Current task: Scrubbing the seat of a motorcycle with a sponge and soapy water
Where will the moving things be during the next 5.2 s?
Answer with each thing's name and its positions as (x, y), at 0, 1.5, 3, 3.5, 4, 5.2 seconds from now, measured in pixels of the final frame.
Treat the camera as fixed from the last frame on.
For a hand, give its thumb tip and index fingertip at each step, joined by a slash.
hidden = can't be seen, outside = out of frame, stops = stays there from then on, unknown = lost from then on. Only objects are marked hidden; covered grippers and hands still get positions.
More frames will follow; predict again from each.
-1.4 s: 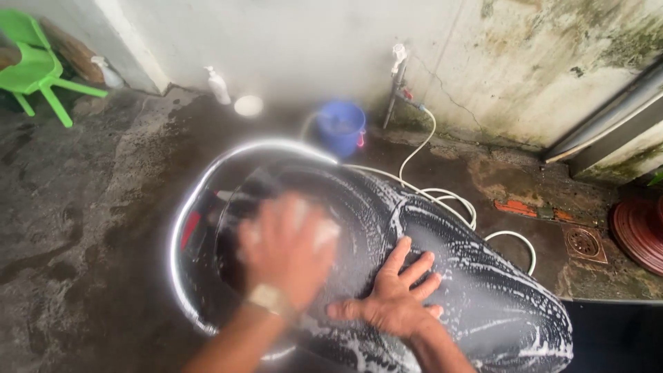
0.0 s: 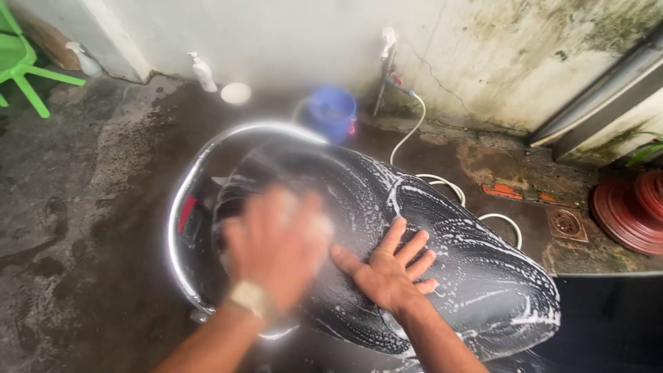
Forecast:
white soapy sponge cloth: (300, 233) (318, 221) (296, 197) (394, 248) (378, 278) (547, 297)
left hand: (313, 240)/(309, 203) (334, 203)/(327, 184) (310, 180)/(296, 170) (402, 245)/(391, 209) (356, 221)/(338, 197) (385, 295)/(340, 198)
right hand: (333, 255)/(403, 223) (342, 250)/(404, 217) (348, 246)/(405, 200) (359, 278)/(409, 230) (316, 285)/(347, 243) (514, 275)/(548, 277)

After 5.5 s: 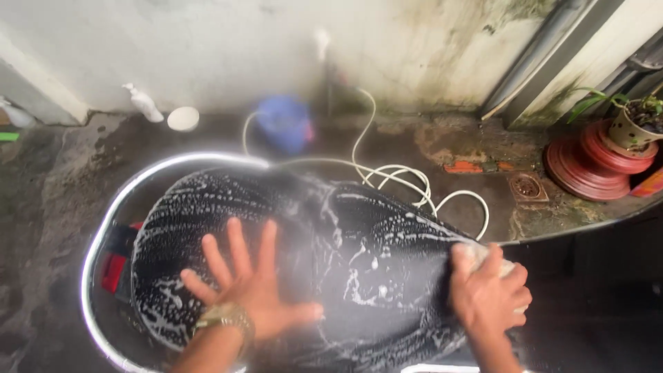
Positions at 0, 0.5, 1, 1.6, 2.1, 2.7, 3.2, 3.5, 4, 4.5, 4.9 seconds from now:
white soapy sponge cloth: (489, 266) (464, 256) (457, 267) (484, 275) (429, 250) (383, 228) (356, 217) (340, 209) (325, 187) (256, 174) (380, 198)
left hand: (321, 318)/(265, 226) (322, 318)/(266, 225) (321, 315)/(267, 224) (322, 319)/(269, 227) (321, 312)/(263, 211) (324, 282)/(265, 205) (317, 265)/(263, 206) (318, 259)/(266, 206) (333, 278)/(259, 213) (330, 269)/(250, 224) (323, 258)/(245, 207)
right hand: (444, 253)/(481, 243) (435, 239)/(458, 230) (432, 247)/(460, 236) (442, 261)/(477, 250) (402, 232)/(424, 216) (356, 211)/(377, 195) (317, 200)/(338, 182) (311, 181)/(330, 166) (277, 189)/(298, 170) (181, 194)/(189, 171) (337, 172)/(355, 188)

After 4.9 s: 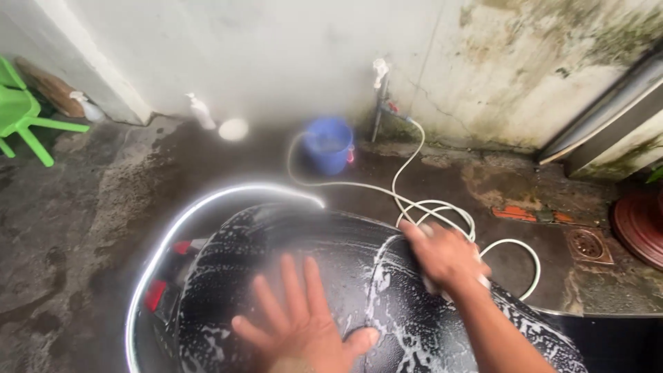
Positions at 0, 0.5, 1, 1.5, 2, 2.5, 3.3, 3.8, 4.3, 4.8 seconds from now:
white soapy sponge cloth: (448, 257) (496, 318) (573, 359) outside (518, 354) (510, 336) (537, 349) (487, 347) (551, 344) outside
left hand: (378, 319)/(302, 247) (380, 325)/(305, 247) (375, 334)/(303, 259) (378, 329)/(304, 257) (381, 334)/(304, 257) (374, 361)/(301, 258) (377, 355)/(307, 253) (377, 354)/(309, 255) (378, 347)/(309, 254) (377, 342)/(311, 252)
right hand: (402, 222)/(416, 238) (463, 301)/(478, 288) (460, 336)/(481, 297) (511, 363)/(545, 366) (482, 342)/(513, 312) (446, 301)/(463, 283) (469, 355)/(475, 320) (449, 351)/(461, 315) (468, 325)/(483, 292) (505, 362)/(523, 327)

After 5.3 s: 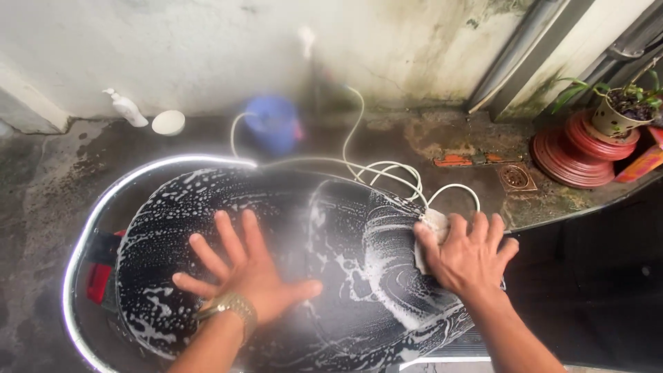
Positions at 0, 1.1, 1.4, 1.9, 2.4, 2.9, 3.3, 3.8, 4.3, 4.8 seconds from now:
white soapy sponge cloth: (440, 238) (453, 314) (379, 309) (283, 268) (303, 315) (133, 254) (187, 191) (349, 199) (211, 192) (151, 269)
left hand: (314, 273)/(244, 215) (306, 265)/(250, 216) (296, 256)/(255, 217) (237, 254)/(245, 224) (340, 354)/(339, 310) (183, 248)/(160, 213) (235, 186)/(220, 168) (366, 205)/(360, 192) (239, 191)/(238, 182) (202, 255)/(171, 228)
right hand: (411, 225)/(430, 200) (382, 282)/(410, 265) (340, 295)/(378, 281) (281, 276)/(288, 243) (363, 262)/(379, 231) (353, 263)/(381, 233) (331, 275)/(378, 234) (332, 279)/(380, 236) unknown

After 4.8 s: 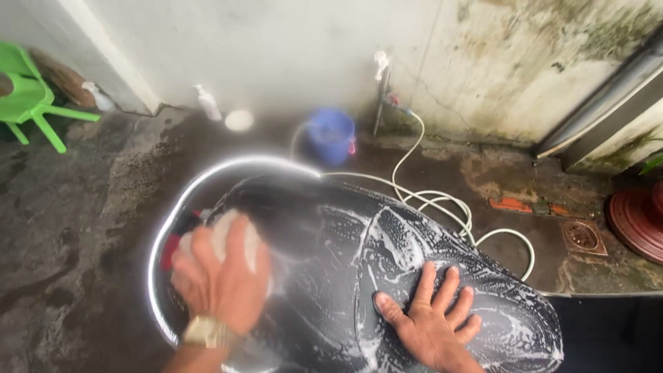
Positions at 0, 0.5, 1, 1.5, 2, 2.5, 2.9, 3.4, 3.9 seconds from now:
white soapy sponge cloth: (223, 247) (310, 224) (414, 268) (477, 267) (408, 216) (548, 308) (430, 353) (482, 332) (425, 289)
left hand: (265, 244)/(244, 214) (333, 232)/(342, 213) (453, 290)/(442, 256) (344, 298)/(310, 230) (348, 317)/(302, 224) (350, 327)/(305, 223) (350, 314)/(305, 225) (328, 357)/(314, 234) (325, 365)/(314, 235)

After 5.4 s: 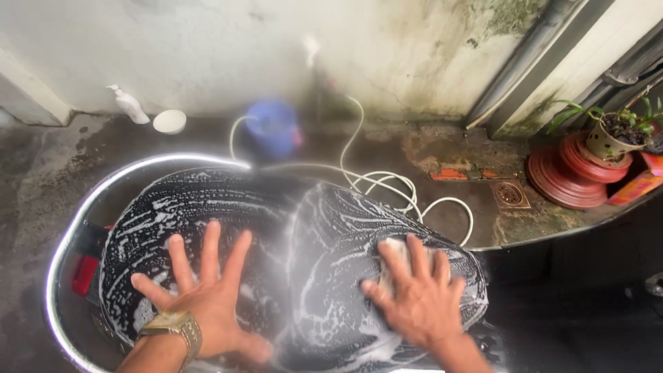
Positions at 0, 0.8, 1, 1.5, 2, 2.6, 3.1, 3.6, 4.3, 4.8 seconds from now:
white soapy sponge cloth: (406, 267) (464, 313) (433, 268) (436, 252) (387, 224) (366, 218) (335, 223) (310, 204) (305, 177) (434, 237)
left hand: (263, 357)/(241, 227) (262, 356)/(241, 225) (278, 340)/(241, 223) (296, 291)/(237, 211) (299, 290)/(236, 206) (293, 304)/(246, 208) (291, 303)/(242, 202) (266, 329)/(250, 238) (160, 330)/(193, 309) (287, 322)/(234, 217)
right hand: (366, 272)/(382, 239) (436, 274)/(467, 283) (405, 248)/(432, 251) (397, 224)/(411, 222) (363, 209)/(377, 207) (347, 201)/(359, 200) (318, 205)/(332, 200) (272, 170)/(287, 166) (256, 162)/(273, 173) (403, 217)/(410, 216)

